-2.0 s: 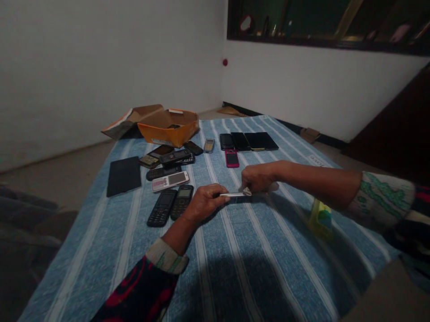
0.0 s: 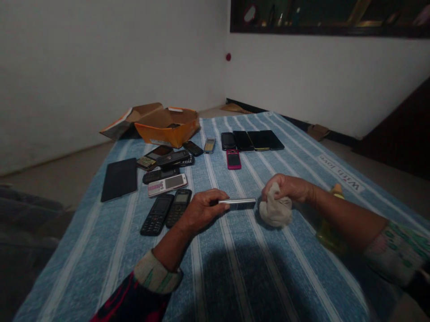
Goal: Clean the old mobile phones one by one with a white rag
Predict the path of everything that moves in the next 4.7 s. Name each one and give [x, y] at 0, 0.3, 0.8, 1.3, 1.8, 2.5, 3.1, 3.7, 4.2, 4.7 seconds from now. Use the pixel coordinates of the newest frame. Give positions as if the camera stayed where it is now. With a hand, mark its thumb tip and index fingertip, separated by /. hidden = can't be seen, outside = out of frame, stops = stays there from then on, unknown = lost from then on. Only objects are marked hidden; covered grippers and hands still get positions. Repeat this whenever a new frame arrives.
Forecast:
white rag: [275, 208] [277, 214] [275, 213] [274, 212] [274, 212] [271, 210] [264, 202] [228, 194] [223, 199] [219, 200]
left hand: [229, 206]/[230, 206] [229, 206]/[231, 206] [229, 206]/[230, 205] [229, 206]/[231, 205] [229, 206]/[230, 206] [229, 207]/[230, 206] [229, 207]/[230, 207] [227, 202]/[228, 202] [222, 204]/[226, 204] [220, 204]/[221, 208]
right hand: [274, 200]/[266, 199] [280, 205]/[271, 206] [271, 205]/[263, 203] [268, 204]/[261, 204] [267, 202]/[262, 204] [263, 202]/[261, 203] [253, 199]/[254, 200] [228, 194]/[230, 193] [226, 196]/[228, 196] [222, 198]/[222, 200]

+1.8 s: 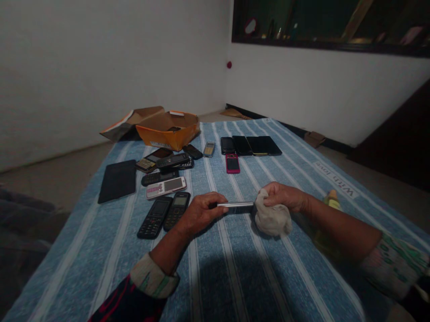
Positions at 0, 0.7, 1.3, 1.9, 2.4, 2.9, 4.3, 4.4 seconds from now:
white rag: [272, 216] [270, 215] [262, 206] [227, 198] [222, 202] [218, 204] stops
left hand: [227, 210]/[229, 209] [228, 210]/[229, 210] [228, 211]/[229, 211] [226, 205]/[227, 206] [221, 208]/[224, 207] [219, 208]/[220, 212] stops
right hand: [265, 206]/[260, 208] [262, 206]/[259, 207] [252, 203]/[252, 204] [227, 197]/[229, 197] [225, 200]/[226, 200] [221, 202]/[221, 204] stops

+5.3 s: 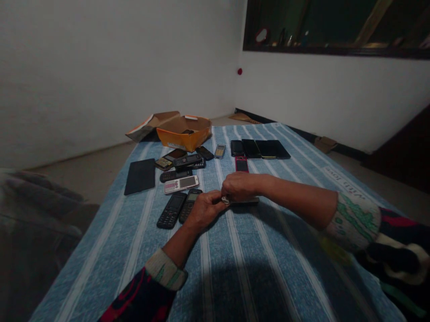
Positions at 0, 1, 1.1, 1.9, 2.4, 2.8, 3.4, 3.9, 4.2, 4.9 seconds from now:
silver mobile phone: [238, 202] [239, 201] [239, 201] [240, 201] [241, 200] [241, 202] [243, 203] [243, 204] [243, 204] [247, 202]
white rag: [226, 199] [242, 198] [242, 198] [249, 197] [259, 196] [276, 203] [273, 210] [274, 210] [274, 207] [273, 222]
left hand: [230, 203]/[230, 205] [229, 203]/[231, 202] [230, 203]/[231, 202] [230, 202]/[231, 202] [230, 202]/[231, 201] [230, 204]/[231, 203] [229, 206]/[231, 203] [230, 208]/[231, 204] [230, 207]/[231, 204] [238, 212]/[238, 213]
right hand: [230, 199]/[230, 200] [246, 197]/[245, 198] [247, 197]/[246, 199] [254, 197]/[254, 198] [263, 197]/[262, 199] [277, 197]/[278, 204] [269, 205]/[271, 210] [268, 205]/[271, 211] [268, 201]/[270, 207] [263, 209]/[264, 212]

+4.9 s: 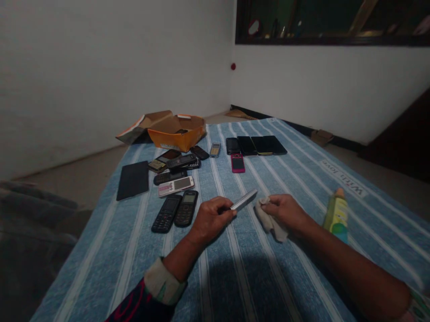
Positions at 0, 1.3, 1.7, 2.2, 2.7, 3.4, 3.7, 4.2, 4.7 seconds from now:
silver mobile phone: [243, 201] [253, 200] stops
white rag: [271, 220] [266, 221] [266, 219] [268, 220] [268, 219] [265, 211] [266, 214] [265, 209] [265, 211]
left hand: [235, 213]/[235, 213] [251, 218]/[252, 217] stops
right hand: [260, 207]/[262, 211] [256, 207]/[257, 185] [257, 205]/[256, 185] [256, 209]/[255, 185] [258, 206]/[255, 185] [257, 201]/[253, 185] [258, 204]/[253, 186] [257, 198]/[253, 186] [256, 201]/[253, 186]

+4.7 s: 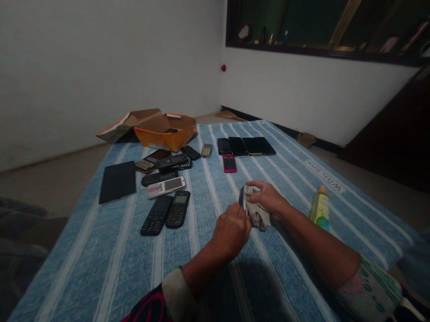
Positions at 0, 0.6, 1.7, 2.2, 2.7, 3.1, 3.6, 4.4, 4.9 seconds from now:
white rag: [257, 209] [256, 202] [256, 203] [258, 195] [259, 217] [258, 222] [259, 224] stops
right hand: [248, 200]/[244, 186] [247, 191]/[245, 188] [247, 194]/[243, 188] [250, 183]/[251, 183] [250, 204]/[247, 188] [249, 209]/[247, 186] stops

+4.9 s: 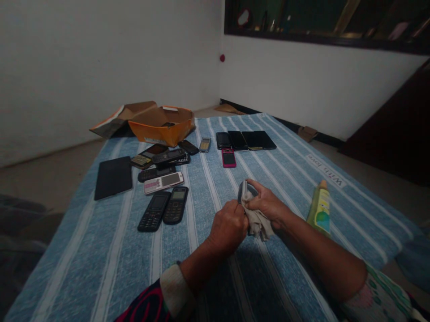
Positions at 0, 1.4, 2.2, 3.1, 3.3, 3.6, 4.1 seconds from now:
silver mobile phone: [243, 195] [241, 195] [242, 196] [243, 201] stops
white rag: [258, 221] [254, 210] [252, 194] [261, 205] [263, 210] [265, 213] [266, 216]
left hand: [241, 214]/[243, 218] [242, 213]/[243, 217] [244, 211]/[243, 215] [241, 211]/[242, 210] [243, 208]/[244, 207] [243, 208]/[246, 208] [243, 208]/[246, 210]
right hand: [247, 208]/[245, 181] [246, 198]/[241, 181] [244, 180]/[243, 181] [249, 195]/[243, 195] [249, 200]/[247, 202] [248, 202]/[249, 205] [250, 203]/[253, 206]

